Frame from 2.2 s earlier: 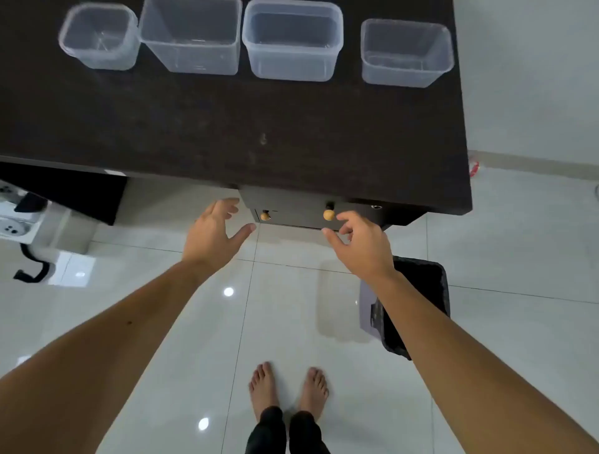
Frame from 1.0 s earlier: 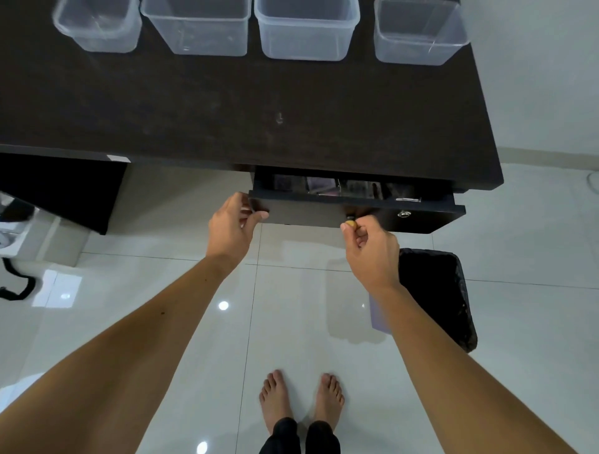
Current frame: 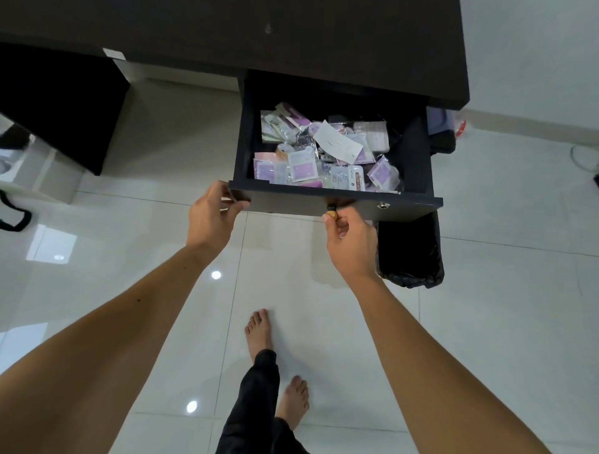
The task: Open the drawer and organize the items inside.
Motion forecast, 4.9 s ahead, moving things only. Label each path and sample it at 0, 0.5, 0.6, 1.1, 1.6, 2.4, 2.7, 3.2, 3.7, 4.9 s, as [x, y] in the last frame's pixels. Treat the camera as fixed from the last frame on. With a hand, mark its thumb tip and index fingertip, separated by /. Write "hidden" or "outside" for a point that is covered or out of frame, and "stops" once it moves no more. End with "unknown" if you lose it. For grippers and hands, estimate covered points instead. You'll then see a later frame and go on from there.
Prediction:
white card with plastic wrappers: [337, 143] [337, 143] [337, 143] [337, 143] [337, 143] [331, 157] [336, 161] [344, 161] [343, 167] [318, 157]
left hand: [244, 201]/[236, 193] [240, 204]/[233, 198] [235, 207]/[229, 201] [231, 213]/[225, 207] [243, 212]/[216, 182] [298, 172]/[293, 128] [295, 172]/[297, 140] [294, 174]/[290, 148] [296, 169]/[296, 157] [310, 152]/[311, 118]
right hand: [330, 214]/[336, 221] [327, 217]/[335, 226] [322, 224]/[330, 233] [318, 230]/[325, 237] [336, 218]/[342, 220] [338, 170]/[352, 152] [348, 172]/[353, 162] [353, 174]/[361, 162] [355, 175]/[358, 162] [336, 163]/[341, 151]

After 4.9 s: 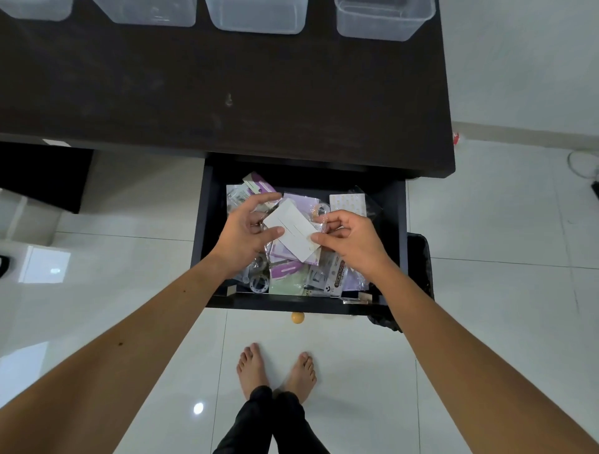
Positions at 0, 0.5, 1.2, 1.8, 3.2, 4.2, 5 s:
white card with plastic wrappers: [293, 231] [282, 234] [277, 229] [285, 237] [263, 211] [211, 212] [176, 212]
bunch of purple and clear wrappers: [353, 278] [353, 278] [353, 278] [353, 278] [335, 258] [301, 272] [247, 271]
left hand: [283, 230]/[282, 196] [269, 234]/[270, 205] [262, 228]/[269, 209] [278, 235]/[280, 212] [245, 210]/[247, 190] [189, 212]/[187, 192] [157, 218]/[140, 181]
right hand: [313, 239]/[318, 223] [347, 226]/[351, 182] [309, 229]/[319, 200] [291, 244]/[317, 189] [334, 256]/[331, 243] [298, 276]/[299, 258] [241, 269]/[247, 240]

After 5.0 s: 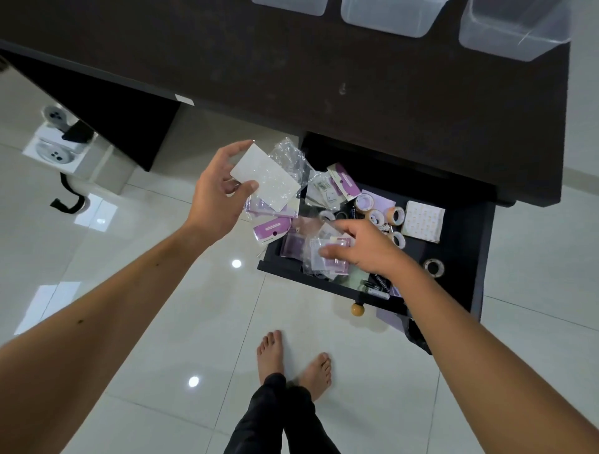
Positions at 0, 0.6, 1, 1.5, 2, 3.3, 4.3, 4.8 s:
white card with plastic wrappers: [270, 183] [272, 187] [271, 188] [269, 186] [277, 192] [467, 252] [568, 339] [529, 332]
bunch of purple and clear wrappers: [328, 253] [322, 249] [345, 197] [337, 189] [344, 190] outside outside outside
left hand: [254, 184]/[251, 147] [258, 188]/[255, 152] [256, 187]/[253, 151] [255, 185]/[251, 151] [263, 189]/[260, 153] [463, 243]/[487, 215] [596, 356]/outside [529, 330]/[516, 291]
right hand: [318, 249]/[323, 225] [312, 257]/[317, 246] [343, 211]/[350, 200] [333, 200]/[356, 177] [341, 205]/[357, 190] [534, 280]/[541, 268] [590, 347]/outside [556, 346]/[577, 319]

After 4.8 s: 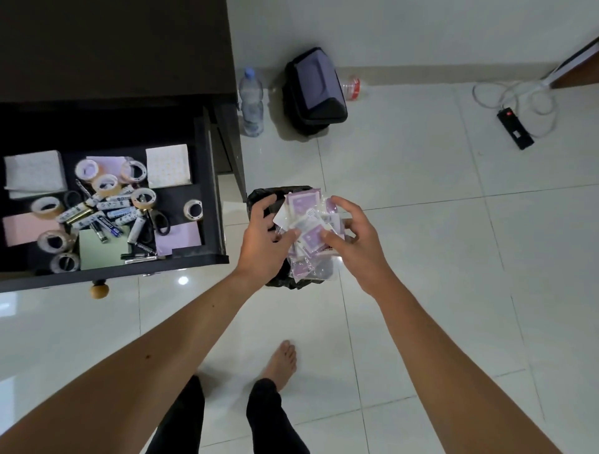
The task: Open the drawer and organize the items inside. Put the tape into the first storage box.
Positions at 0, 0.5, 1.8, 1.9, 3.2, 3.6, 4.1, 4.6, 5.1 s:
small tape roll 1: [87, 169] [87, 169] [87, 169] [87, 169] [87, 169] [85, 180] [69, 174] [68, 171] [104, 182]
small tape roll 3: [134, 171] [134, 171] [134, 171] [134, 171] [134, 171] [134, 171] [135, 172] [126, 174] [133, 184]
small tape roll 4: [143, 198] [143, 198] [143, 198] [143, 198] [147, 199] [134, 192] [141, 171] [130, 173] [136, 180]
left hand: [296, 230]/[277, 198] [289, 231]/[276, 210] [282, 229]/[266, 192] [254, 221]/[241, 183] [81, 186]/[81, 156] [85, 184]/[85, 164] [70, 173]/[72, 157] [82, 173]/[86, 156] [115, 196]/[118, 170]
right hand: [320, 234]/[330, 201] [310, 231]/[320, 204] [302, 216]/[313, 185] [285, 208]/[296, 175] [138, 212]/[145, 185] [125, 205]/[133, 182] [135, 183]/[126, 157] [123, 184]/[119, 160] [129, 191]/[132, 167]

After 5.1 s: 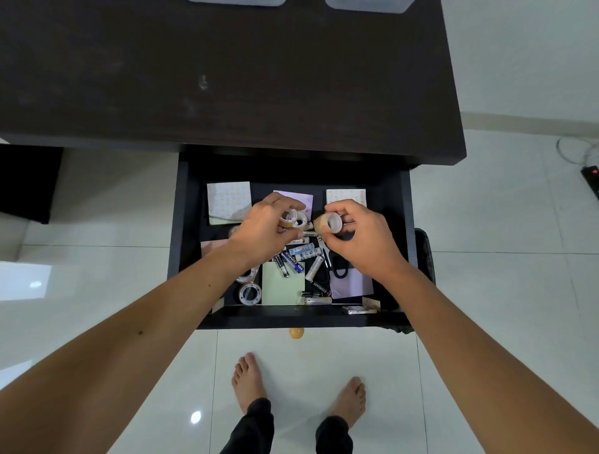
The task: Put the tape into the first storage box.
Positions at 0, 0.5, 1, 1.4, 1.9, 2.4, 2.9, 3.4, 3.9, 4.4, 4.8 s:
small tape roll 1: [289, 217] [279, 223] [250, 224] [244, 226] [224, 227] [165, 250] stops
small tape roll 2: [299, 220] [287, 223] [257, 224] [251, 226] [231, 226] [173, 246] stops
small tape roll 3: [324, 225] [308, 220] [278, 218] [272, 220] [253, 218] [198, 234] stops
small tape roll 4: [332, 223] [314, 215] [282, 213] [273, 214] [256, 213] [200, 230] stops
small tape roll 5: [240, 236] [240, 236] [240, 236] [240, 236] [240, 236] [240, 236] [239, 237] [245, 260] [243, 270] [248, 269] [254, 266]
left hand: [300, 233]/[301, 207] [292, 239]/[289, 209] [276, 237]/[273, 201] [270, 232]/[266, 204] [251, 234]/[246, 203] [200, 253]/[185, 221] stops
right hand: [324, 232]/[326, 209] [307, 227]/[311, 204] [283, 231]/[283, 206] [280, 230]/[274, 205] [284, 229]/[281, 196] [246, 279]/[236, 257] [239, 252]/[242, 239] [247, 272]/[249, 266] [249, 280]/[226, 268] [254, 280]/[231, 266] [256, 279]/[237, 263]

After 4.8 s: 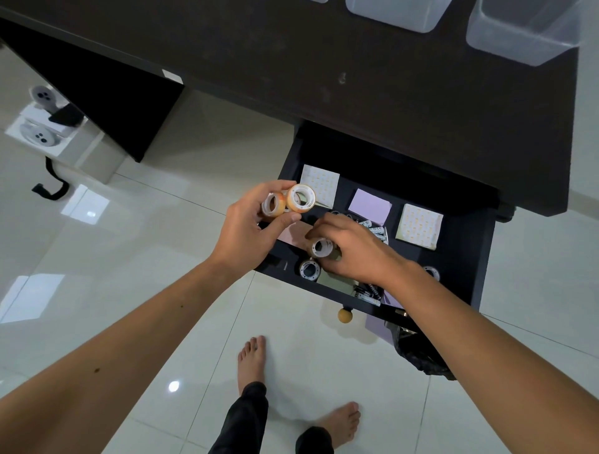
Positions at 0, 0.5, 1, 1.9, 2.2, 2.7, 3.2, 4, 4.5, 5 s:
small tape roll 1: [271, 204] [272, 204] [272, 201] [292, 194] [293, 195] [292, 197] [290, 197] [231, 98] outside outside
small tape roll 2: [279, 203] [279, 203] [278, 200] [299, 194] [299, 195] [298, 197] [297, 198] [241, 97] outside outside
small tape roll 3: [299, 199] [299, 200] [298, 195] [317, 193] [318, 194] [318, 196] [317, 197] [261, 97] outside outside
small tape roll 4: [301, 197] [301, 197] [301, 192] [321, 190] [321, 191] [321, 194] [320, 195] [265, 94] outside outside
small tape roll 5: [323, 247] [316, 266] [371, 229] [465, 243] [438, 269] [434, 271] [451, 262] [346, 40] outside outside
small tape roll 6: [319, 249] [314, 269] [360, 230] [448, 241] [430, 272] [426, 273] [436, 264] [346, 95] outside outside
small tape roll 7: [310, 270] [311, 271] [352, 231] [438, 241] [429, 273] [424, 274] [428, 264] [332, 94] outside outside
small tape roll 8: [431, 273] [431, 273] [431, 273] [431, 273] [431, 273] [423, 277] [420, 266] [319, 94] outside outside
left hand: [296, 214]/[293, 185] [296, 215]/[293, 186] [297, 211]/[294, 182] [313, 210]/[315, 180] [313, 211]/[316, 182] [313, 214]/[315, 183] [312, 215]/[314, 183] [256, 115]/[257, 83] outside outside
right hand: [322, 259]/[310, 239] [327, 275]/[298, 262] [354, 241]/[351, 210] [424, 250]/[427, 233] [427, 289]/[416, 271] [428, 283]/[413, 274] [422, 275]/[410, 262] [323, 124]/[316, 85] outside outside

